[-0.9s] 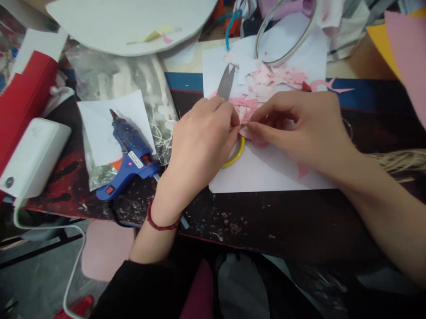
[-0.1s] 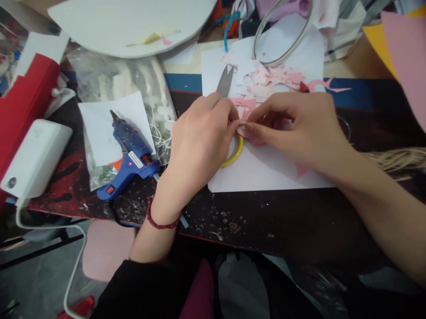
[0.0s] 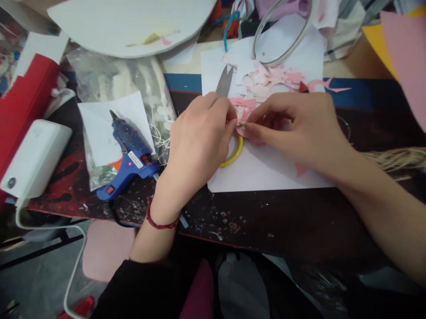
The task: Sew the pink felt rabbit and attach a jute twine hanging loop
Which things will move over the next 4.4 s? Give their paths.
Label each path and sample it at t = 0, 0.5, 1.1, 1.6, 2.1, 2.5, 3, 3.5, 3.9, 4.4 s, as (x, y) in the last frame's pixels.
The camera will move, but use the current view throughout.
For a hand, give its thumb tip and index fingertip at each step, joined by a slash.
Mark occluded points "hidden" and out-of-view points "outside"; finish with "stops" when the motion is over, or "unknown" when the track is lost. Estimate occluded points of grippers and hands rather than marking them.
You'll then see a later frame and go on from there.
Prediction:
left hand: (234, 119)/(234, 127) (237, 121)/(239, 128) (232, 126)/(235, 129) (233, 127)/(233, 130) (234, 127)/(234, 131) (232, 125)/(231, 129) (235, 125)/(233, 131) (230, 127)/(232, 130) stops
right hand: (242, 130)/(247, 129) (242, 130)/(246, 129) (242, 130)/(245, 128) (241, 131)/(245, 128) (242, 131)/(244, 128) (247, 122)/(245, 124) (243, 124)/(245, 128) (238, 132)/(241, 127) (242, 124)/(245, 123) (243, 125)/(247, 127)

